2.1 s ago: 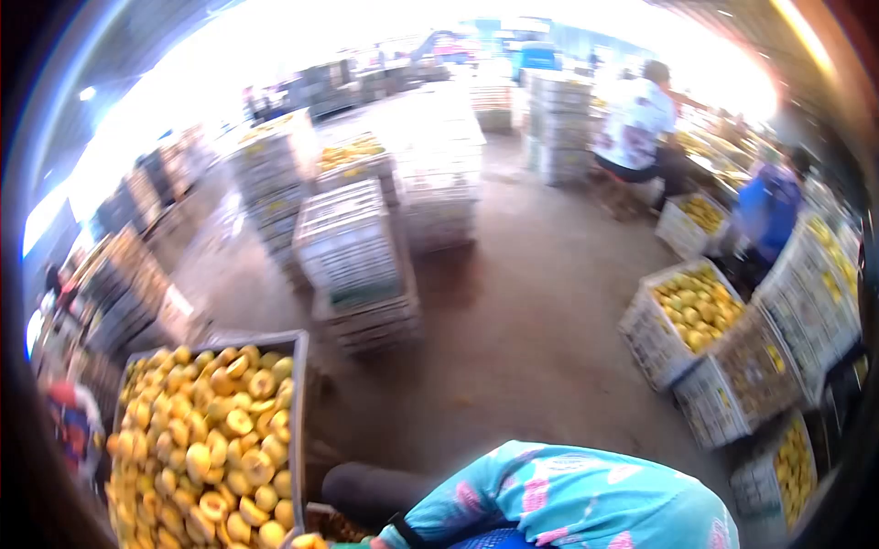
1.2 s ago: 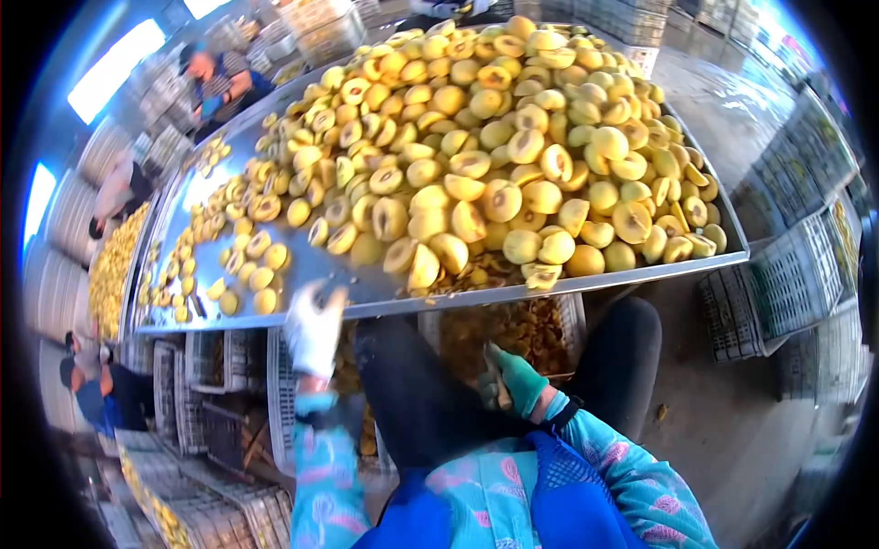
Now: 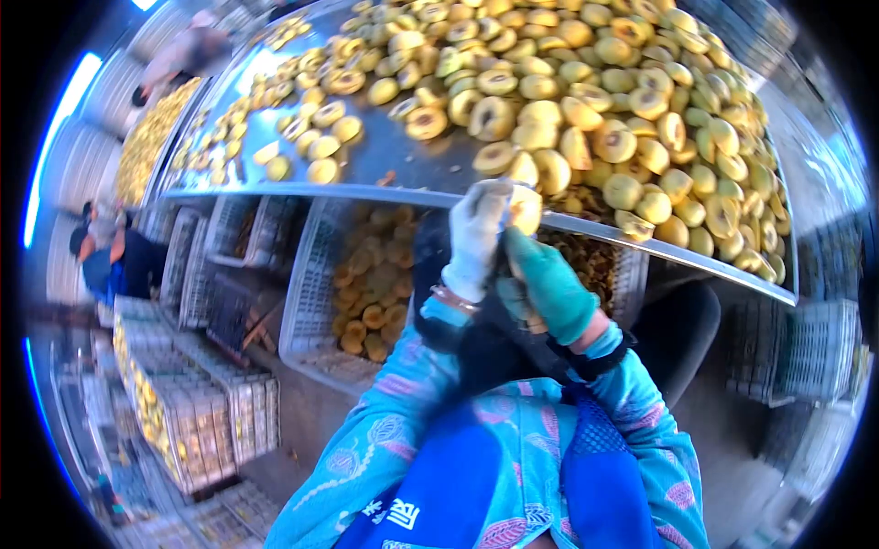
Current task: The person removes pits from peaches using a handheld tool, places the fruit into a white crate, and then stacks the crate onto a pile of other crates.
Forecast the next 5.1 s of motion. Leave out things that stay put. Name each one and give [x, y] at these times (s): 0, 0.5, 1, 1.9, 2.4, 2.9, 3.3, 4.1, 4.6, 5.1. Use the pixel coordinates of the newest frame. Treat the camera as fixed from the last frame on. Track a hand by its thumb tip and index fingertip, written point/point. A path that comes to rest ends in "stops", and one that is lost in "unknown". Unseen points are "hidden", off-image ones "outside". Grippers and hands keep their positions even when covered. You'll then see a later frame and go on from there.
handheld pitting tool: [519, 274] [586, 132] [596, 149] [596, 155] hidden hidden hidden hidden hidden hidden
white crate partly filled with peach halves: [360, 295] [360, 295] [359, 292] [263, 373] hidden [775, 464] [732, 434] [686, 434] [669, 441] [669, 441]
empty white crate: [826, 449] [826, 449] [826, 449] [826, 449] [826, 449] [826, 449] [826, 449] [828, 449] hidden [764, 524]
left hand: [490, 185]/[509, 185] [330, 355]/[325, 361] [338, 368]/[339, 370] [161, 402]/[196, 411] unknown
right hand: [515, 227]/[499, 264] [577, 141]/[593, 131] [572, 185]/[572, 169] [739, 418]/[734, 420] [556, 425]/[529, 434] [775, 471]/[770, 470] [764, 424]/[762, 422] unknown

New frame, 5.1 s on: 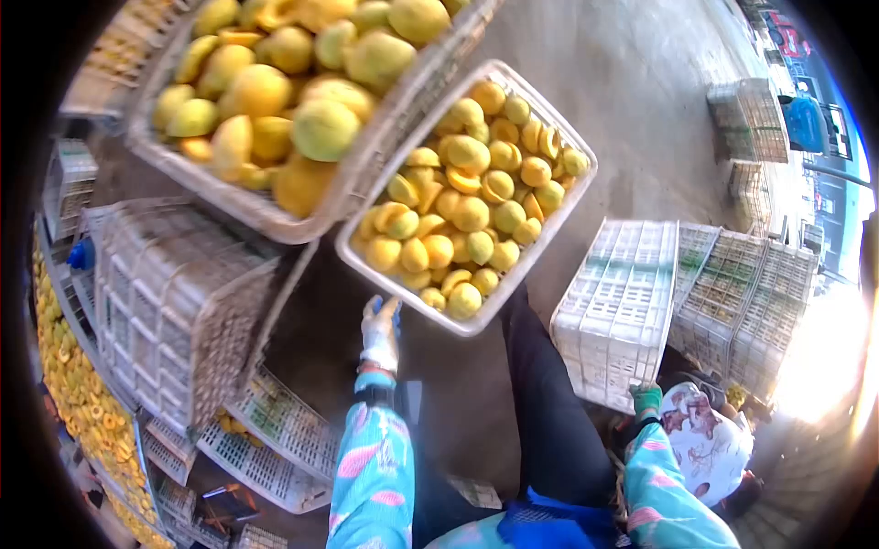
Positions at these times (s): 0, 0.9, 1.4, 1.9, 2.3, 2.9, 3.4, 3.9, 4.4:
white crate partly filled with peach halves: [268, 442] [268, 442] [268, 442] [268, 442] [268, 442] [268, 442] [263, 435] [299, 440] [301, 439]
empty white crate: [615, 313] [614, 248] stops
white crate full of peach halves: [467, 199] [470, 222] [463, 224] [454, 225] stops
left hand: [398, 295]/[390, 293] [420, 309]/[422, 308] [403, 305]/[406, 301] [394, 300]/[399, 296] [381, 285]/[357, 287] [388, 295]/[369, 287] [292, 441]/[287, 442] [336, 448]/[332, 447] [277, 421]/[266, 435]
right hand: [628, 383]/[633, 379] [555, 246]/[562, 238] [547, 236]/[551, 236] [538, 231]/[545, 232] [529, 235]/[543, 224] [491, 244]/[483, 219] [419, 307]/[413, 301] [282, 431]/[283, 418] [267, 418]/[273, 411]

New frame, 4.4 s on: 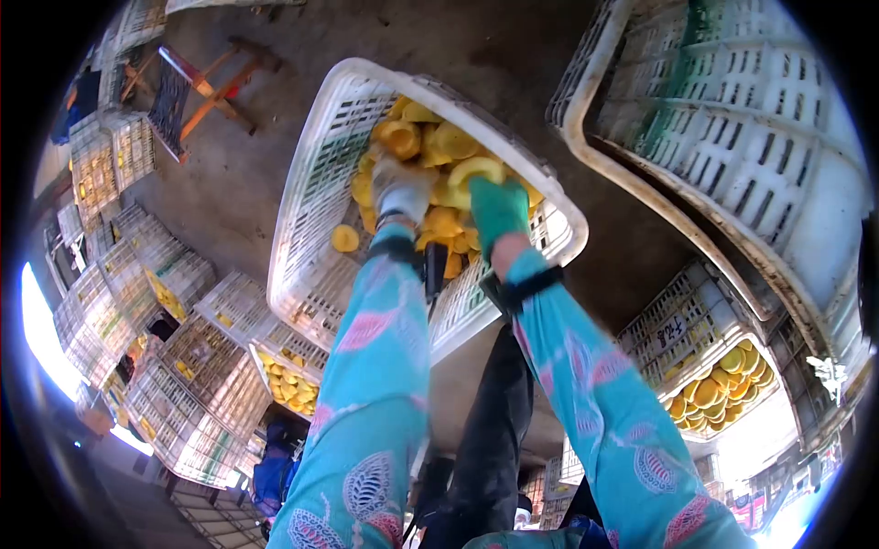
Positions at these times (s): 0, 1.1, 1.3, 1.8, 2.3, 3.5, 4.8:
handful of peach halves: [477, 173] [732, 359] [729, 351] hidden hidden hidden hidden
handful of peach halves: hidden [351, 142] [341, 194] [687, 417] [675, 418] hidden hidden
left hand: [430, 168]/[374, 140] [365, 132]/[353, 124] [328, 208]/[328, 179] [692, 421]/[703, 396] [687, 426]/[680, 410] [647, 382]/[647, 366] [377, 148]/[357, 129]
right hand: [469, 175]/[478, 176] [721, 366]/[732, 361] [717, 351]/[725, 353] [737, 403]/[760, 397] [726, 334]/[740, 332] [709, 361]/[720, 355] [427, 180]/[415, 146]

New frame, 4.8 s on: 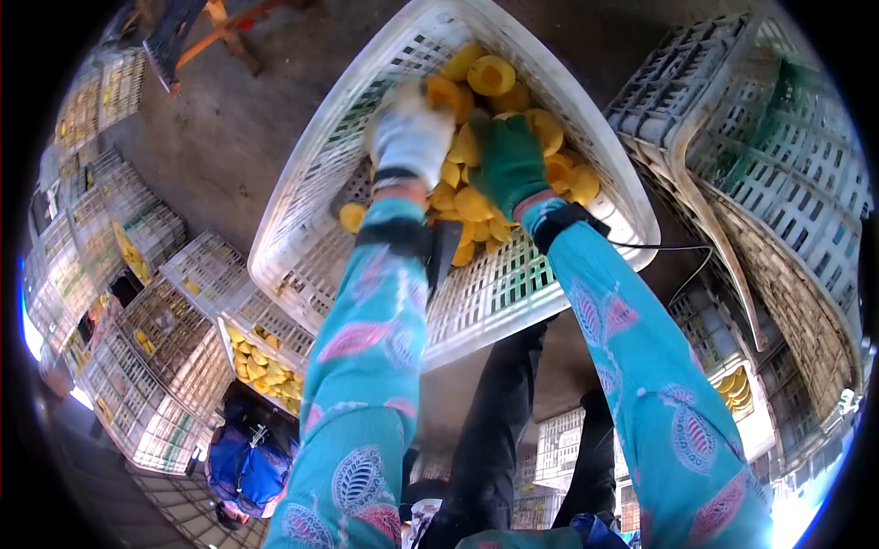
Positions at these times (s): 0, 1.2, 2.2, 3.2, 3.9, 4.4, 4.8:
peach half: [474, 140] [650, 421] [673, 433] [669, 419] [669, 419] hidden hidden
orange peach half: [439, 96] [643, 422] hidden hidden hidden hidden hidden
yellow peach half: hidden [619, 456] [612, 458] [682, 470] [696, 429] hidden hidden
left hand: [433, 106]/[410, 79] [645, 431]/[642, 405] [635, 436]/[634, 421] [688, 458]/[690, 448] [631, 421]/[631, 410] [494, 293]/[462, 270] [478, 147]/[453, 120]
right hand: [476, 156]/[472, 115] [642, 424]/[656, 421] [669, 437]/[686, 433] [688, 470]/[684, 459] [691, 434]/[688, 438] [693, 439]/[703, 427] [507, 128]/[515, 103]

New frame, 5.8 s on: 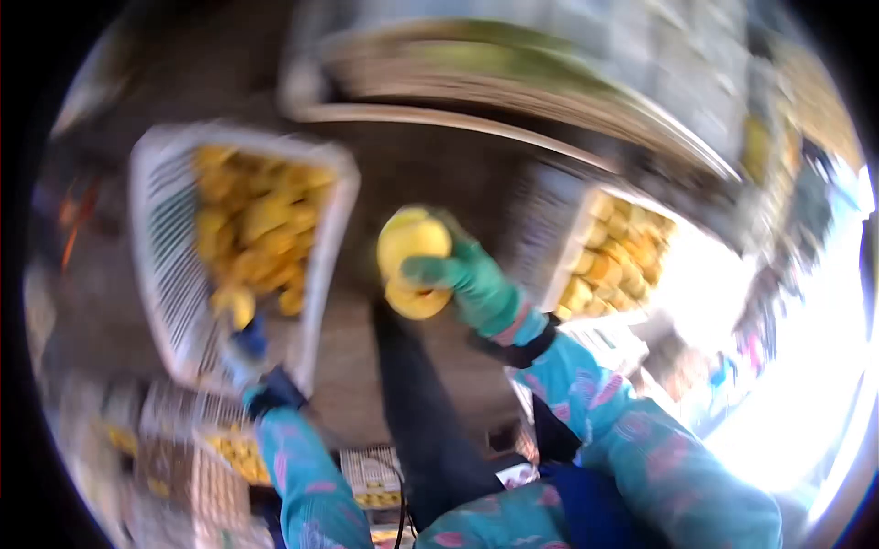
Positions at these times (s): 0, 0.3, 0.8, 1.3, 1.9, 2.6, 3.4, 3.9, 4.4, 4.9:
handful of peach halves: [415, 261] [646, 305] [688, 242] [680, 243] hidden hidden hidden hidden hidden hidden
yellow peach half: [233, 305] [469, 301] [596, 309] [651, 280] [630, 276] [631, 274] [684, 242] [677, 238] [672, 234] [672, 234]
left hand: [223, 309]/[233, 293] [495, 316]/[473, 276] [613, 313]/[608, 294] [671, 279]/[664, 268] [649, 274]/[643, 266] [649, 273]/[642, 264] [696, 246]/[695, 238] [679, 239]/[679, 231] [671, 250]/[671, 244] [669, 271]/[671, 266]
right hand: [409, 264]/[405, 218] [647, 297]/[645, 291] [678, 235]/[696, 237] [673, 239]/[684, 235] [689, 242]/[697, 240] [677, 230]/[678, 230] [695, 254]/[689, 249] [691, 215]/[689, 219] [675, 267]/[682, 258] [661, 270]/[664, 270]

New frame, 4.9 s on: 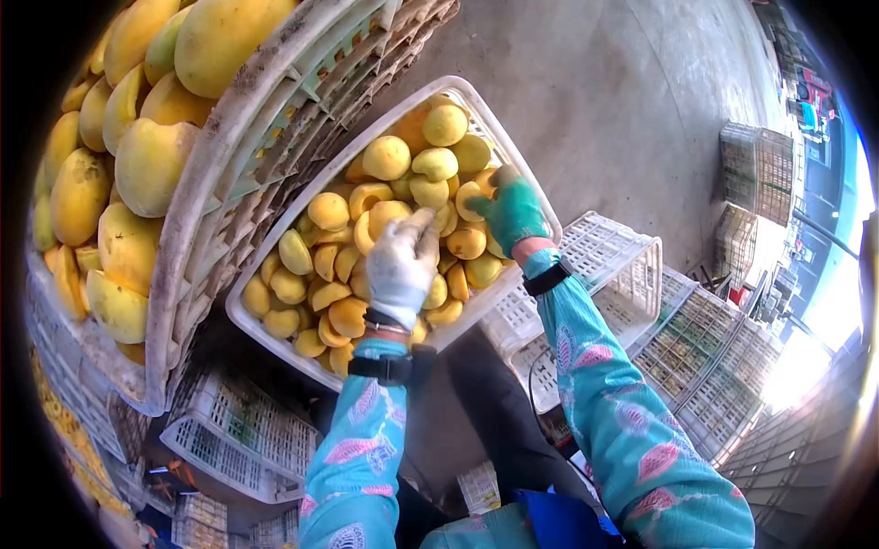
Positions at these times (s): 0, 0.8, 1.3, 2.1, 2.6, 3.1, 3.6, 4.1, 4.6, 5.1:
orange peach half: [478, 192] [496, 190] hidden hidden hidden hidden hidden hidden hidden hidden
large peach half: hidden hidden hidden hidden hidden hidden [198, 434] [228, 466] [209, 501] [82, 393]
peach half: hidden hidden hidden hidden hidden hidden hidden hidden [230, 460] [208, 499]
left hand: [433, 226]/[432, 212] [464, 229]/[474, 210] [479, 196]/[479, 177] [333, 433]/[325, 425] [270, 446]/[264, 443] [243, 429]/[253, 429] [213, 430]/[218, 433] [211, 411]/[212, 415] [230, 467]/[229, 459] [207, 509]/[195, 475]
right hand: [472, 198]/[493, 182] [509, 225]/[535, 192] [496, 208]/[505, 176] [411, 234]/[410, 235] [208, 452]/[208, 445] [209, 416]/[208, 415] [197, 439]/[197, 427] [223, 467]/[224, 454] [207, 504]/[198, 479] [81, 408]/[63, 376]

